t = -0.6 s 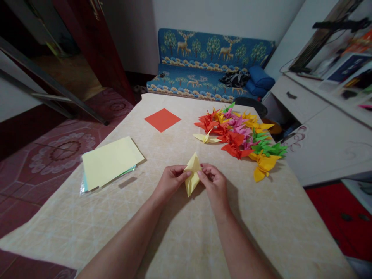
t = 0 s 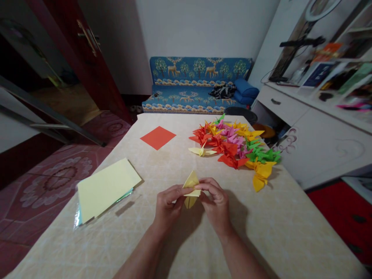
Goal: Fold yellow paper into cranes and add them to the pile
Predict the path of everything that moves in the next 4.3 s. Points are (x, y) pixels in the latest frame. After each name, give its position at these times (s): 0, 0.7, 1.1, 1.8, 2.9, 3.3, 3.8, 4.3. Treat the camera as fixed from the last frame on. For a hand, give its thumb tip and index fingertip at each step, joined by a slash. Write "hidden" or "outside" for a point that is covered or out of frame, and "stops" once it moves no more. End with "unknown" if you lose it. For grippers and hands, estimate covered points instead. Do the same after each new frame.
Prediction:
folded pale yellow paper: (192, 189) (189, 194) (186, 196) (196, 205) (185, 180) (199, 184) (201, 190) (195, 197)
left hand: (186, 194)/(195, 190) (186, 187)/(187, 191) (187, 187)/(185, 189) (197, 202)/(196, 203) (185, 183)/(188, 182) (196, 191)/(194, 192) (193, 189)/(190, 182) (191, 189)/(190, 189)
right hand: (197, 191)/(195, 190) (195, 190)/(198, 193) (194, 192)/(197, 197) (198, 190)/(203, 182) (185, 189)/(186, 188) (205, 182)/(205, 186) (198, 188)/(197, 187) (193, 193)/(192, 194)

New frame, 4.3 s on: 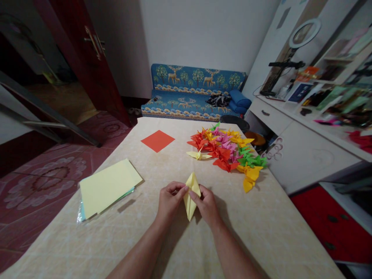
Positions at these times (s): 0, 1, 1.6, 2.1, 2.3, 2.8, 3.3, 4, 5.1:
folded pale yellow paper: (192, 195) (196, 196) (193, 199) (196, 199) (196, 199) (197, 201) (198, 203) (195, 198) (193, 208)
left hand: (189, 188)/(188, 189) (194, 193)/(192, 189) (192, 191)/(193, 193) (194, 191)/(192, 195) (192, 191)/(192, 195) (194, 193)/(193, 198) (195, 195)/(195, 198) (191, 188)/(189, 190) (185, 185)/(181, 196)
right hand: (191, 192)/(190, 193) (196, 189)/(195, 188) (193, 191)/(194, 190) (193, 191)/(194, 192) (193, 190)/(194, 192) (195, 188)/(197, 192) (198, 188)/(199, 190) (191, 194)/(189, 191) (187, 206)/(184, 202)

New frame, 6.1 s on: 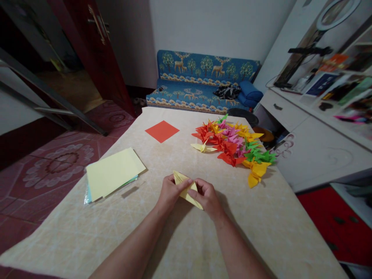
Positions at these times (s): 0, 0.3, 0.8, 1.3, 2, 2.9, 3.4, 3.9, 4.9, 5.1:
folded pale yellow paper: (188, 190) (187, 186) (186, 187) (187, 184) (200, 182) (201, 184) (201, 183) (200, 179) (195, 181) (196, 181)
left hand: (193, 181)/(189, 183) (192, 179)/(188, 182) (186, 174)/(182, 176) (179, 169)/(178, 164) (193, 182)/(191, 176) (192, 188)/(194, 178) (194, 183)/(195, 180) (195, 182)/(194, 179) (173, 171)/(172, 167) (173, 172)/(175, 167)
right hand: (188, 191)/(190, 190) (186, 193)/(188, 187) (186, 194)/(189, 191) (189, 190)/(190, 184) (205, 176)/(206, 173) (207, 175)/(206, 176) (207, 175)/(205, 177) (207, 176)/(207, 174) (214, 188)/(201, 181) (221, 184)/(211, 174)

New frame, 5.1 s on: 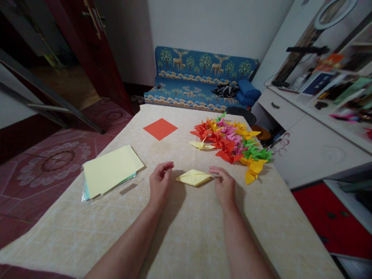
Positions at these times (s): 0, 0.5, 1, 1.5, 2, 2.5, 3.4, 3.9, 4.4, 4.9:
left hand: (171, 169)/(173, 164) (195, 189)/(202, 177) (202, 181)/(207, 166) (199, 175)/(200, 161) (187, 175)/(186, 163) (188, 175)/(186, 163) unknown
right hand: (219, 180)/(209, 171) (205, 183)/(196, 175) (207, 182)/(200, 182) (206, 182)/(200, 182) (204, 177)/(199, 173) (195, 164)/(198, 155) (212, 166)/(211, 159) (212, 166)/(211, 159) (212, 166)/(210, 159) (208, 164)/(208, 156)

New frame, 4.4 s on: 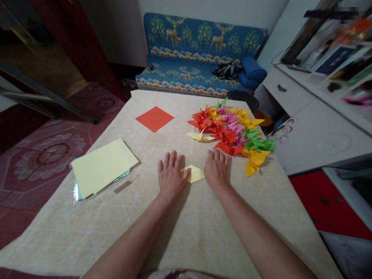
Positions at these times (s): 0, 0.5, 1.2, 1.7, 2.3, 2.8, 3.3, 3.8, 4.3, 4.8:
folded pale yellow paper: (192, 174) (193, 174) (192, 174) (192, 173) (189, 173) (190, 173) (191, 171) (187, 193) stops
left hand: (188, 169)/(182, 156) (189, 169)/(183, 156) (180, 169)/(179, 156) (168, 170)/(171, 159) (186, 193)/(187, 172) (174, 185)/(175, 169) (186, 178)/(191, 172) (181, 202)/(188, 198) (179, 204)/(185, 199) (180, 202)/(185, 199)
right hand: (211, 159)/(209, 152) (207, 158)/(207, 149) (209, 162)/(207, 151) (224, 168)/(223, 157) (181, 190)/(192, 167) (203, 183)/(203, 165) (200, 177)/(194, 171) (198, 202)/(190, 193) (193, 204)/(189, 199) (193, 201)/(189, 203)

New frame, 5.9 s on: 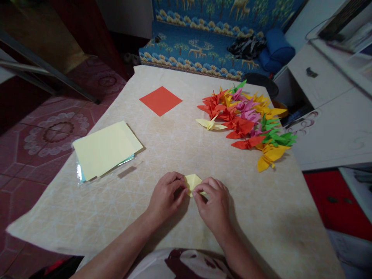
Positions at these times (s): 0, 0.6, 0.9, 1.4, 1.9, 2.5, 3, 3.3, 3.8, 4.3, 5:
folded pale yellow paper: (192, 184) (192, 185) (193, 185) (193, 185) (193, 185) (193, 185) (193, 185) (193, 185) (194, 186) (195, 180) (190, 192)
left hand: (186, 189)/(188, 190) (186, 189)/(188, 190) (186, 190)/(188, 190) (185, 190)/(187, 191) (183, 191)/(186, 190) (179, 190)/(188, 191) (188, 188)/(188, 190) (183, 187)/(189, 186) (176, 188)/(186, 189) (173, 176)/(172, 166) (196, 186)/(196, 184)
right hand: (197, 191)/(196, 195) (201, 191)/(200, 197) (201, 191)/(201, 196) (201, 190)/(201, 196) (201, 190)/(200, 189) (208, 194)/(203, 190) (199, 190)/(201, 189) (203, 191)/(202, 188) (208, 188)/(205, 180) (200, 189)/(203, 193) (200, 205)/(194, 194)

